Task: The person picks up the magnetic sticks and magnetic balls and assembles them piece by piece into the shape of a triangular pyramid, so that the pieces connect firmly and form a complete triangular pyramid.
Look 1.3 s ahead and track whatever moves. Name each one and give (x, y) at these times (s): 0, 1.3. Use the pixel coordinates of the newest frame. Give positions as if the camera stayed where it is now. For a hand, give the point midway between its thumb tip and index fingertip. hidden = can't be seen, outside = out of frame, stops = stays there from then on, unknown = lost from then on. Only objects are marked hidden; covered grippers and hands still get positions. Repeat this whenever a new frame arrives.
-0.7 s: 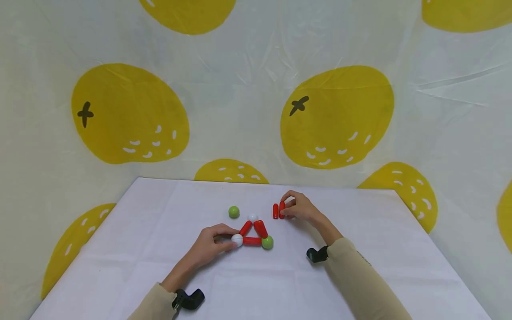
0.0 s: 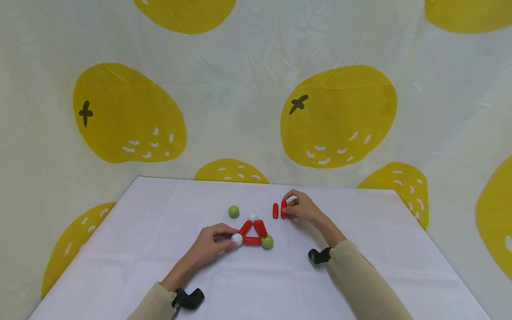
red magnetic stick: (284, 209) (273, 203)
right hand: (288, 205) (276, 201)

